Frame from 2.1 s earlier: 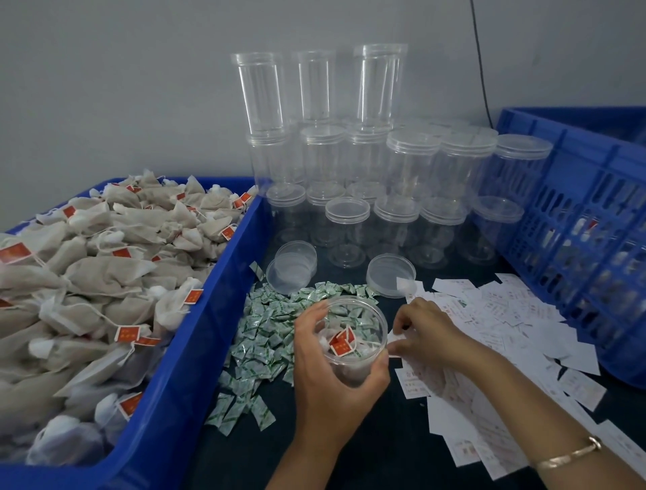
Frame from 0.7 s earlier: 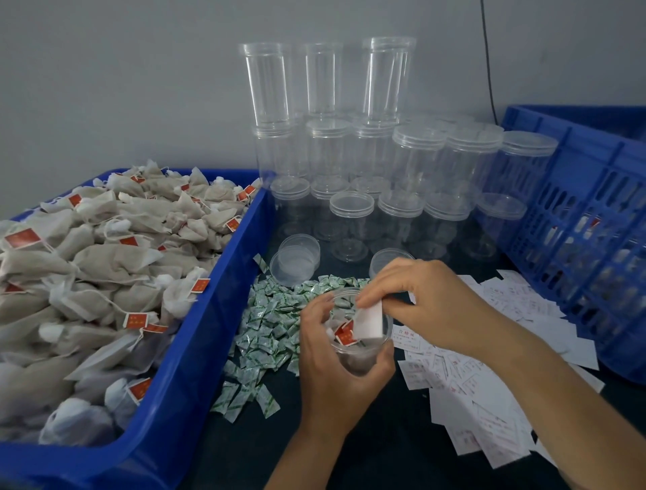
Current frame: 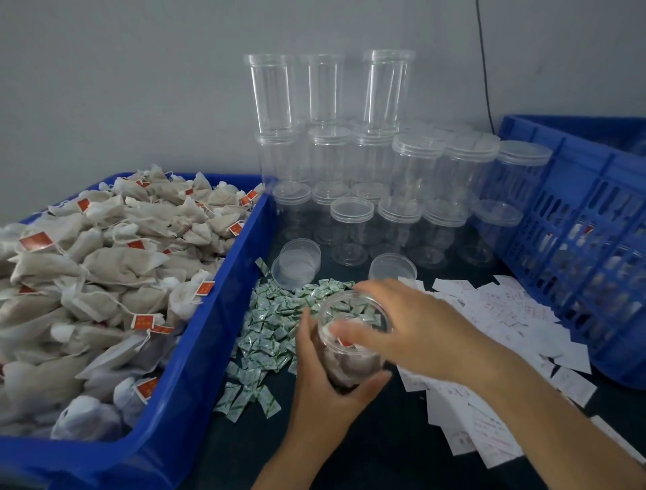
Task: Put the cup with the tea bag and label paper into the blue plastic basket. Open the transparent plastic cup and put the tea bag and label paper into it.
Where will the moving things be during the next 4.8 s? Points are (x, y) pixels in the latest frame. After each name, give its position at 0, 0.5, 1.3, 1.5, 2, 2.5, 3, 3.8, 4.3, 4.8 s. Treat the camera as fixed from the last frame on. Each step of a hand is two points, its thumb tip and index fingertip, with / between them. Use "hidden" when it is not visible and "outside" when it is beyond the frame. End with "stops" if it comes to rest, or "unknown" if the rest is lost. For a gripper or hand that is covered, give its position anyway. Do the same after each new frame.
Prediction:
transparent plastic cup: (352, 338) (561, 210) outside outside hidden hidden hidden hidden hidden hidden
transparent plastic cup: (514, 179) (514, 179) (514, 179) (514, 179) (514, 179) (514, 179) (514, 179) (509, 175) (476, 242) (359, 332)
clear round plastic lid: (524, 153) (524, 153) (524, 153) (524, 153) (524, 153) (524, 153) (524, 153) (509, 152) (483, 201) (353, 311)
left hand: (392, 376)/(320, 299) (622, 253)/(539, 197) outside outside outside (644, 208)/outside (640, 207)/outside (446, 164)/(465, 162) (516, 290)/(464, 212) (389, 368)/(371, 298)
right hand: (332, 331)/(344, 289) (550, 176)/(538, 153) outside outside outside outside outside (491, 164)/(514, 144) (454, 231)/(440, 198) (331, 340)/(370, 292)

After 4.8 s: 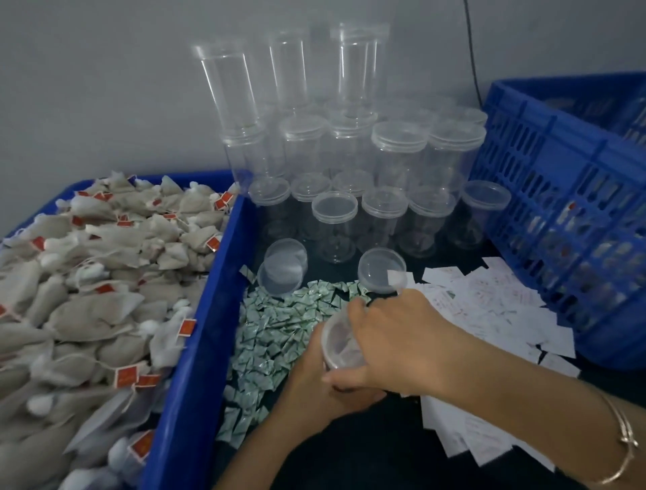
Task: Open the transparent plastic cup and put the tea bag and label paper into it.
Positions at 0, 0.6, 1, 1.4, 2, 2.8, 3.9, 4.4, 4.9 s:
transparent plastic cup: (351, 354) (357, 358) (355, 359) (351, 361) (363, 357) (358, 368) (335, 361) (328, 354) (328, 355)
clear round plastic lid: (343, 340) (346, 345) (351, 349) (348, 353) (350, 339) (283, 235) (291, 244) stops
tea bag with red tag: hidden hidden hidden hidden hidden hidden hidden (159, 241) (206, 205)
left hand: (383, 392)/(361, 320) (377, 395)/(359, 325) (373, 399)/(360, 342) (380, 395)/(358, 337) (372, 398)/(359, 335) (373, 405)/(353, 324) (193, 247)/(199, 231) (189, 269)/(178, 237) (220, 208)/(211, 204)
right hand: (323, 376)/(359, 311) (334, 379)/(341, 318) (369, 383)/(319, 337) (362, 416)/(285, 354) (374, 345)/(315, 355) (297, 254)/(297, 242) (319, 417)/(341, 329) (300, 404)/(327, 336) (303, 404)/(327, 338)

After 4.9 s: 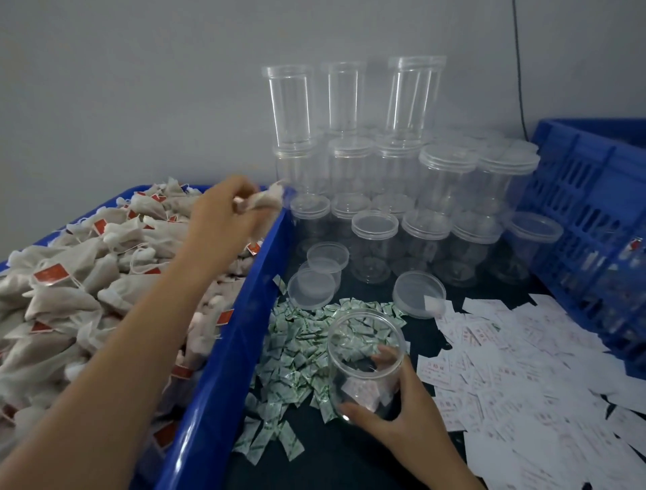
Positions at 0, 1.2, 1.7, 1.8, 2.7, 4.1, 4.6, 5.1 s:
tea bag with red tag: (260, 200) (365, 374) (368, 377) (369, 377) hidden hidden hidden hidden
tea bag with red tag: hidden (216, 243) (235, 211) (246, 211) (377, 392) hidden hidden hidden
tea bag with red tag: hidden hidden hidden hidden (223, 262) (373, 384) stops
tea bag with red tag: hidden hidden hidden hidden hidden hidden (208, 257) (292, 265)
left hand: (273, 204)/(265, 199) (211, 245)/(203, 249) (225, 177)/(224, 189) (240, 180)/(240, 189) (220, 287)/(221, 276) (315, 270)/(317, 263) (211, 273)/(209, 272) (307, 249)/(286, 239)
right hand: (335, 417)/(365, 349) (340, 424)/(368, 347) (343, 425)/(372, 352) (344, 424)/(373, 353) (343, 429)/(374, 351) (345, 421)/(375, 357) stops

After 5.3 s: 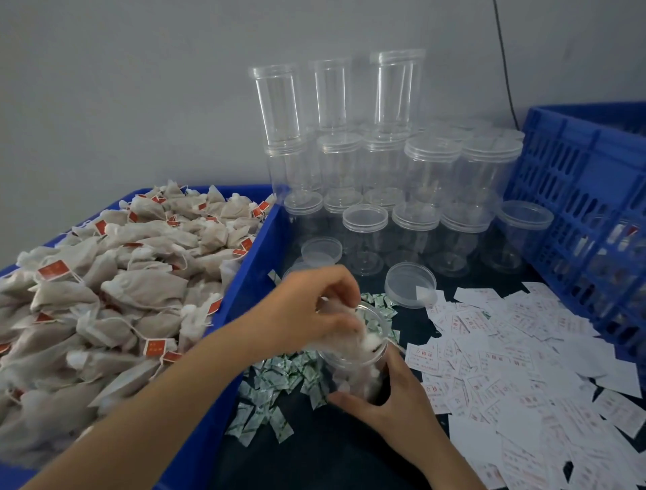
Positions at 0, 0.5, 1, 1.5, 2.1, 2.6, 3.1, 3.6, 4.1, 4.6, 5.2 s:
tea bag with red tag: (345, 335) (351, 362) (352, 363) (350, 362) hidden hidden hidden hidden hidden hidden hidden
tea bag with red tag: hidden hidden (210, 247) (270, 242) (356, 340) (350, 347) stops
white label paper: hidden hidden hidden hidden hidden hidden hidden (356, 282) (394, 284) (361, 328) (366, 330)
left hand: (364, 323)/(361, 302) (211, 281)/(207, 268) (206, 267)/(214, 267) (256, 218)/(257, 215) (401, 363)/(339, 274) (388, 346)/(329, 286) (388, 349)/(322, 288) (388, 345)/(330, 297) (387, 347)/(335, 302) stops
right hand: (328, 404)/(355, 342) (326, 405)/(359, 335) (327, 404)/(361, 336) (327, 406)/(358, 335) (327, 413)/(350, 341) (363, 342)/(349, 320) (369, 320)/(367, 321) (351, 249)/(354, 249) (362, 268)/(372, 278) (349, 297)/(343, 286) (424, 383)/(433, 379)

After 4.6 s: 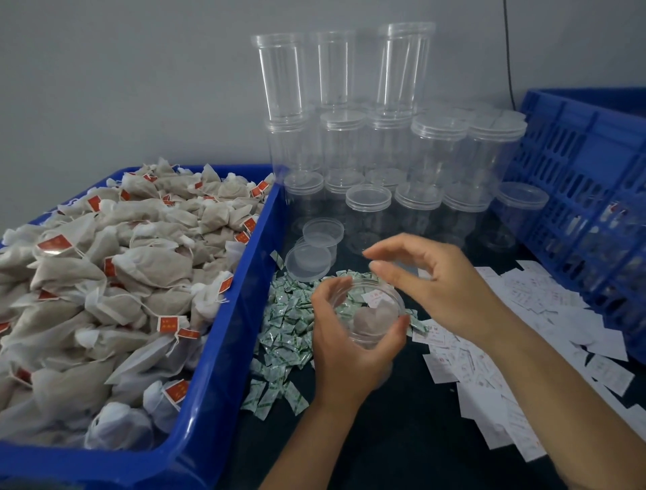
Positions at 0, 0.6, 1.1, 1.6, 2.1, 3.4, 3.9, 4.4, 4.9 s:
transparent plastic cup: (368, 326) (368, 325) (368, 326) (368, 325) (367, 325) (370, 327) (365, 325) (367, 326) (455, 236)
white label paper: hidden hidden hidden (446, 322) (446, 294) (369, 287) (365, 330) (366, 323) (444, 247)
left hand: (406, 317)/(351, 276) (403, 317)/(349, 278) (403, 317)/(350, 278) (404, 318)/(350, 279) (404, 317)/(351, 279) (404, 316)/(350, 278) (402, 316)/(353, 280) (405, 372)/(355, 307) (477, 290)/(412, 214)
right hand: (370, 268)/(363, 258) (430, 355)/(440, 350) (427, 339)/(437, 329) (436, 333)/(435, 312) (457, 302)/(450, 285) (378, 277)/(375, 264) (399, 302)/(371, 332) (421, 263)/(374, 279) (489, 262)/(446, 169)

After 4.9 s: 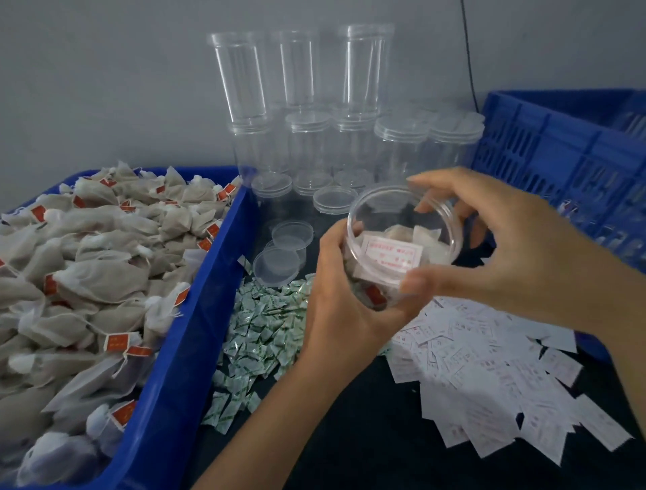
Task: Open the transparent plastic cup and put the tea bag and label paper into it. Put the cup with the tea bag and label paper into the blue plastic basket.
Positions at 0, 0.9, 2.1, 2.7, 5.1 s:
transparent plastic cup: (399, 248) outside hidden hidden hidden
white label paper: (389, 259) outside hidden hidden hidden
transparent plastic cup: (451, 154) (451, 154) (451, 154) (451, 154) (332, 366)
clear round plastic lid: (456, 127) (456, 127) (456, 127) (456, 127) (323, 215)
left hand: (426, 297)/(364, 223) outside outside (581, 129)/(591, 122) (330, 306)/(374, 316)
right hand: (411, 283)/(387, 181) outside (615, 202)/(630, 206) (564, 93)/(553, 99) (327, 225)/(338, 219)

